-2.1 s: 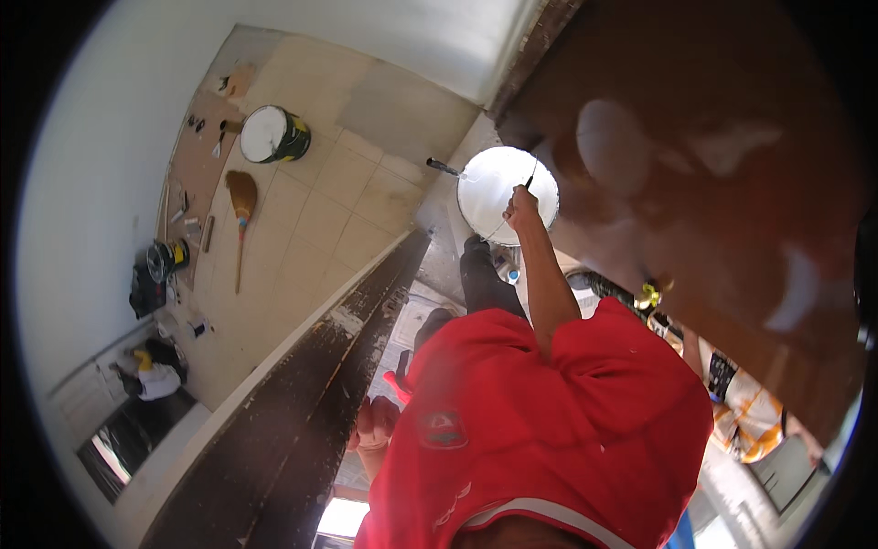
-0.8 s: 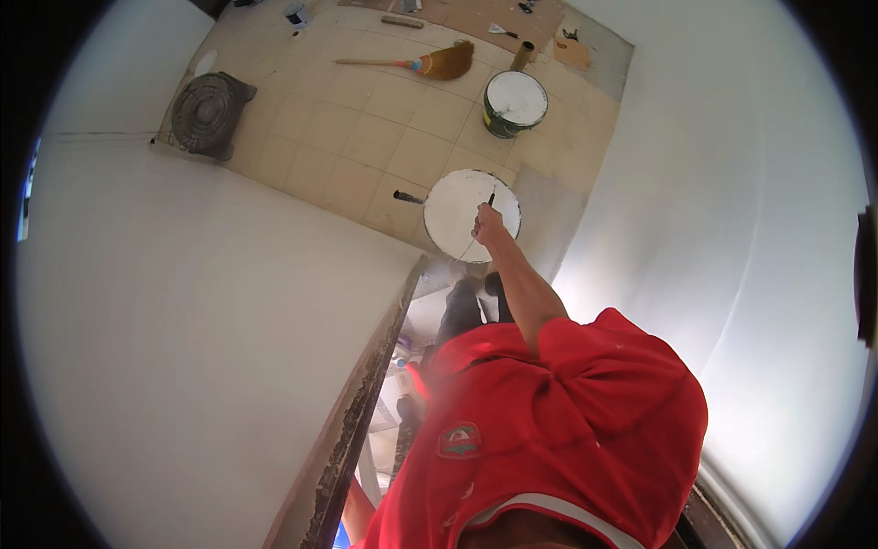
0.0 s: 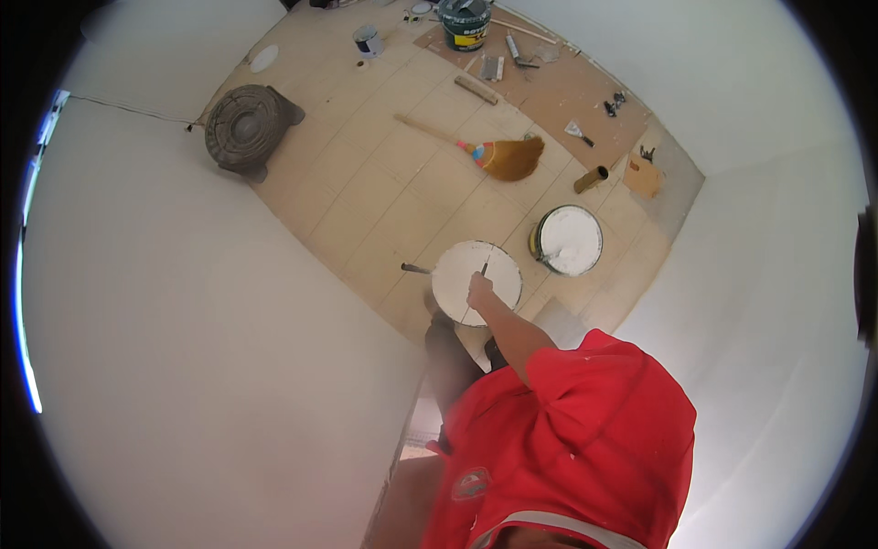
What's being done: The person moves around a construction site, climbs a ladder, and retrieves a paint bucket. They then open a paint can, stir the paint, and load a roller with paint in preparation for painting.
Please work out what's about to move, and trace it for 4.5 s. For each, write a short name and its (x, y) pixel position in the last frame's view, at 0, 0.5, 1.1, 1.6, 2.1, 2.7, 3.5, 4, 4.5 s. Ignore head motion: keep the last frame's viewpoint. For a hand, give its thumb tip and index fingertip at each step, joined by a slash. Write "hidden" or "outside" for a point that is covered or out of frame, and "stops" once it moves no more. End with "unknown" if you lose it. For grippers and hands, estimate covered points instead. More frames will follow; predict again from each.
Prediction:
green and yellow bucket of white compound: (475, 283) (507, 204) (526, 148) (549, 131) (569, 92) (562, 83) stops
black-handled putty knife: (416, 269) (416, 269) (416, 269) (416, 269) (416, 269) (416, 269) (566, 47) (562, 51) (558, 55)
left hand: (403, 464)/(400, 461) (318, 329)/(321, 332) (355, 98)/(360, 101) (375, 49)/(380, 50) (361, 33)/(360, 37) (521, 29)/(516, 31) (567, 43)/(566, 41) (563, 47)/(563, 43) (558, 49)/(555, 49)
right hand: (472, 280)/(472, 282) (512, 192)/(512, 197) (539, 137)/(538, 138) (565, 126)/(563, 125) (578, 87)/(576, 85) (570, 86)/(568, 83) (552, 132)/(546, 136) (553, 116)/(548, 119) (544, 122)/(538, 126)

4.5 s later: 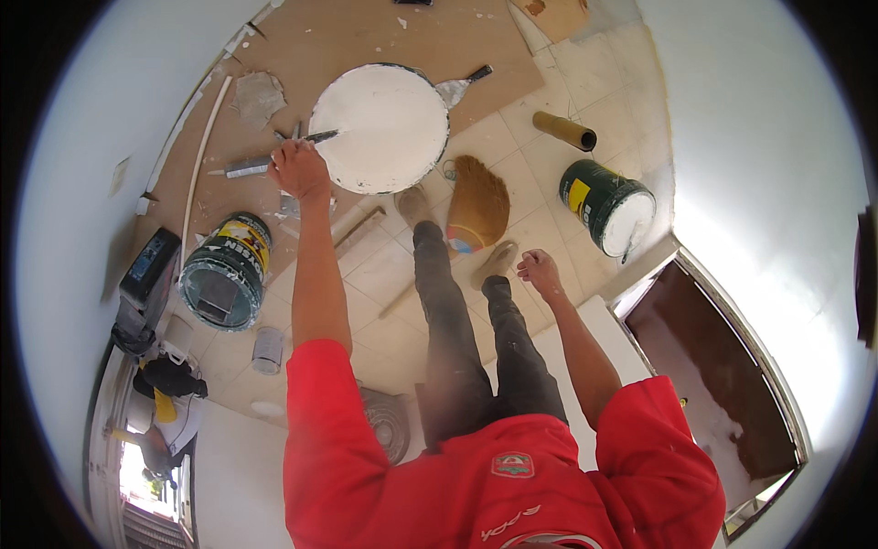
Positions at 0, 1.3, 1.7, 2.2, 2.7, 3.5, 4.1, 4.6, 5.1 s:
black-handled putty knife: (320, 137) (354, 144) (354, 144) (354, 144) (354, 144) (354, 144) (354, 144) hidden hidden
green bucket lid with white underside: (628, 224) (628, 224) (628, 224) (627, 222) (632, 226) (658, 245) (607, 257) (410, 141) (409, 138)
paintbrush coated in white: (631, 243) (631, 243) (631, 243) (625, 239) (640, 250) (669, 265) (645, 267) (615, 252) (612, 251)
left hand: (310, 143)/(306, 146) (566, 252)/(560, 246) (589, 207)/(581, 204) (591, 206)/(584, 206) (597, 210)/(590, 209) (612, 231)/(612, 223) (541, 285)/(528, 261) (428, 185)/(424, 170) (436, 184)/(432, 171)
right hand: (526, 255)/(523, 257) (615, 296)/(614, 296) (620, 256)/(619, 255) (607, 253)/(602, 256) (622, 260)/(615, 263) (644, 278)/(638, 278) (626, 283)/(620, 286) (599, 275)/(591, 278) (598, 278)/(591, 281)

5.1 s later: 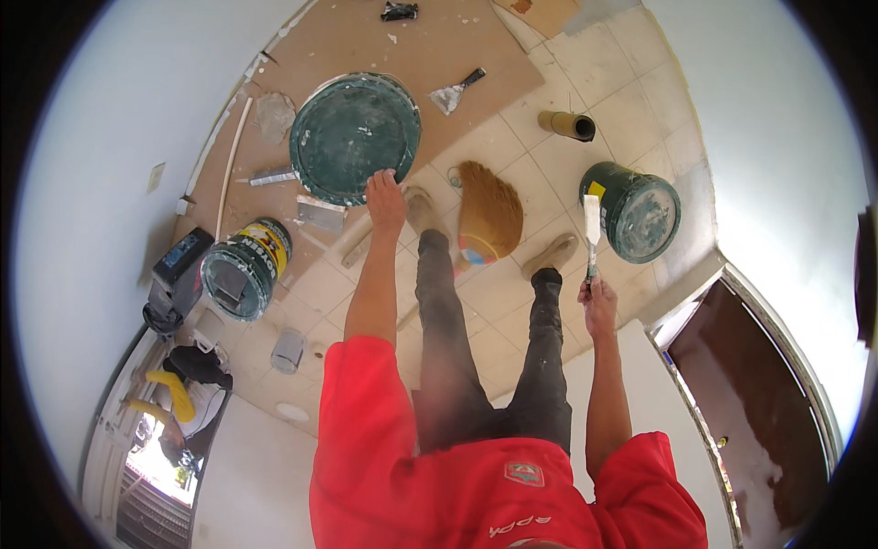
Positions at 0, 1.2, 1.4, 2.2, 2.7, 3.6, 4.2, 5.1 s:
paintbrush coated in white: (593, 237) (571, 207) (592, 209) (682, 294) (678, 299) (667, 295) (688, 298) (656, 343)
green and yellow paint bucket with worn lid: (631, 211) (631, 211) (631, 211) (625, 209) (619, 205) (626, 208) (624, 209) (645, 251)
left hand: (400, 182)/(392, 169) (376, 146)/(334, 131) (370, 145)/(330, 130) (624, 201)/(610, 193) (619, 199)/(610, 191) (664, 216)/(667, 215) (671, 223)/(669, 220) (570, 375)/(566, 367)
right hand: (595, 277)/(587, 281) (582, 254)/(572, 260) (583, 257)/(576, 260) (645, 319)/(637, 316) (645, 322)/(639, 321) (641, 320)/(636, 318) (656, 320)/(653, 319) (655, 345)/(650, 344)

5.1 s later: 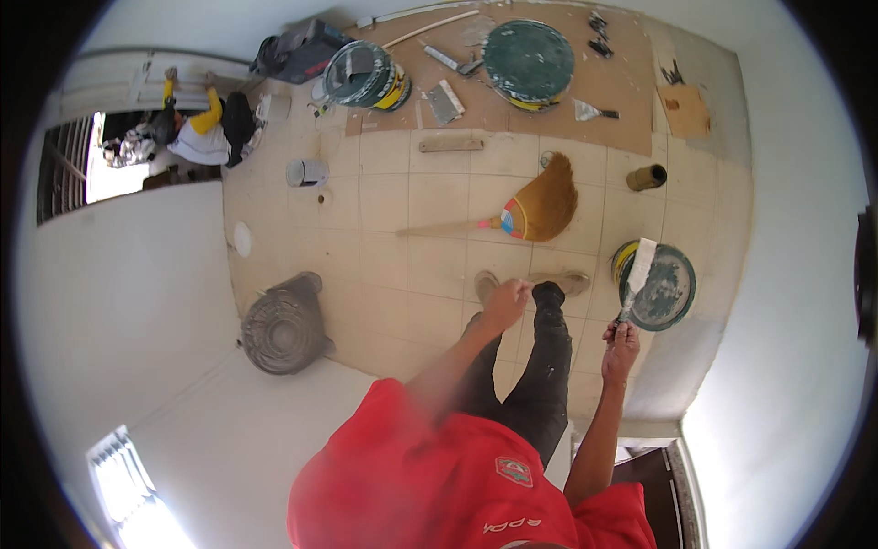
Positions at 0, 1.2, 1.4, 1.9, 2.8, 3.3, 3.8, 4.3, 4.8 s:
paintbrush coated in white: (635, 281) (474, 253) (467, 247) (503, 272) (573, 282) (514, 284) (421, 308) (427, 315) (370, 290)
green and yellow paint bucket with worn lid: (654, 284) (654, 284) (654, 284) (654, 284) (631, 281) (643, 276) (623, 270) (573, 263) (585, 255)
left hand: (527, 291)/(527, 286) (464, 306)/(464, 304) (459, 296)/(463, 292) (494, 298)/(486, 304) (577, 298)/(570, 308) (519, 309)/(513, 323) (429, 332)/(427, 345) (436, 338)/(436, 355) (381, 316)/(384, 332)
right hand: (623, 325)/(617, 323) (476, 321)/(481, 310) (513, 336)/(519, 327) (636, 347)/(633, 352) (662, 317)/(658, 315) (623, 287)/(625, 288) (628, 274)/(627, 280) (594, 270)/(591, 277) (620, 252)/(623, 253)

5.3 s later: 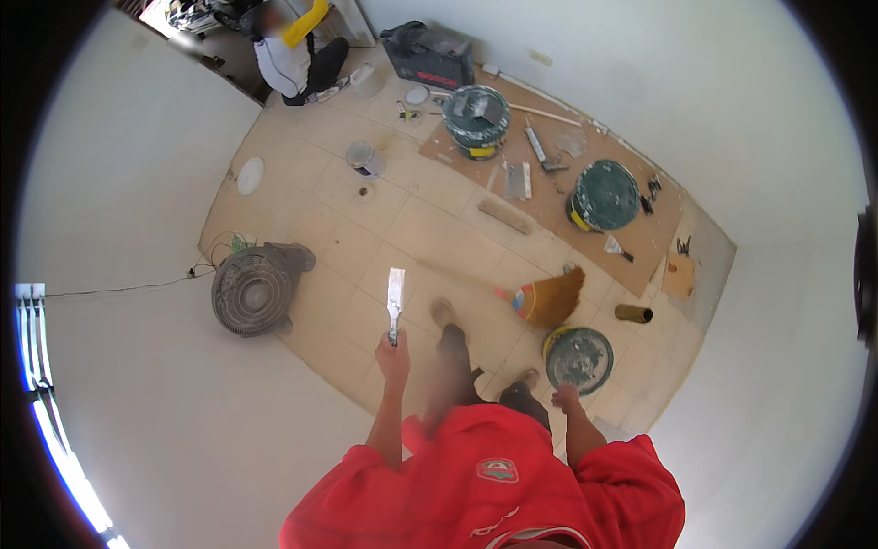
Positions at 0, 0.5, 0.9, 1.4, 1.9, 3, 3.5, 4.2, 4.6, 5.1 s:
paintbrush coated in white: (395, 303) (374, 176) (374, 121) (417, 81) (458, 79) (459, 62) (463, 81) stops
paint-splattered green bucket lid: (476, 115) (476, 115) (476, 115) (476, 115) (476, 110) (473, 97) (475, 114) stops
flat metal scraper blades: (477, 111) (477, 111) (477, 111) (477, 111) (477, 111) (477, 111) (477, 111) (483, 115) (483, 100) (575, 203)
left hand: (402, 325)/(399, 338) (367, 202)/(363, 212) (372, 134)/(366, 146) (406, 93)/(398, 99) (451, 92)/(442, 90) (449, 79)/(442, 76) (451, 94)/(444, 90) stops
right hand: (554, 397)/(559, 394) (529, 246)/(528, 249) (504, 203)/(504, 203) (506, 148)/(504, 155) (505, 118)/(505, 131) (506, 108)/(505, 117) (503, 128)/(501, 137) (452, 109)/(477, 117) (469, 105)/(473, 107) (541, 176)/(546, 186)

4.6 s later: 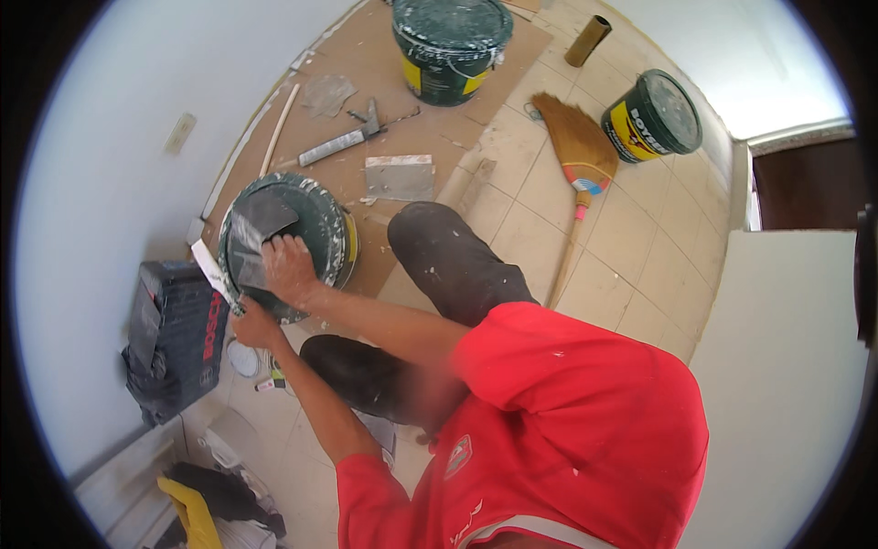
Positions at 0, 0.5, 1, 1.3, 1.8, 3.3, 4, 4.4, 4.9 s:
paintbrush coated in white: (215, 276) (222, 269) (246, 255) (296, 189) (374, 134) (423, 130) (200, 355) (207, 363) (211, 396)
paint-splattered green bucket lid: (281, 247) (281, 247) (281, 247) (279, 252) (251, 251) (189, 296) (198, 286) (193, 302) (192, 333)
flat metal scraper blades: (258, 236) (451, 89) (449, 131) (449, 131) (449, 131) (449, 131) (449, 131) (449, 131) hidden
left hand: (244, 291)/(243, 311) (243, 298)/(239, 312) (279, 289)/(263, 296) (336, 274)/(310, 268) (266, 282)/(248, 282) (201, 406)/(190, 360) (208, 364)/(212, 335) (198, 364)/(197, 352) (199, 394)/(193, 388)
right hand: (268, 262)/(272, 252) (429, 118)/(447, 112) (269, 295)/(279, 285) (305, 230)/(314, 238) (393, 159)/(404, 166) (453, 153)/(452, 157) (242, 369)/(227, 355) (245, 353)/(234, 343) (298, 213)/(300, 208)

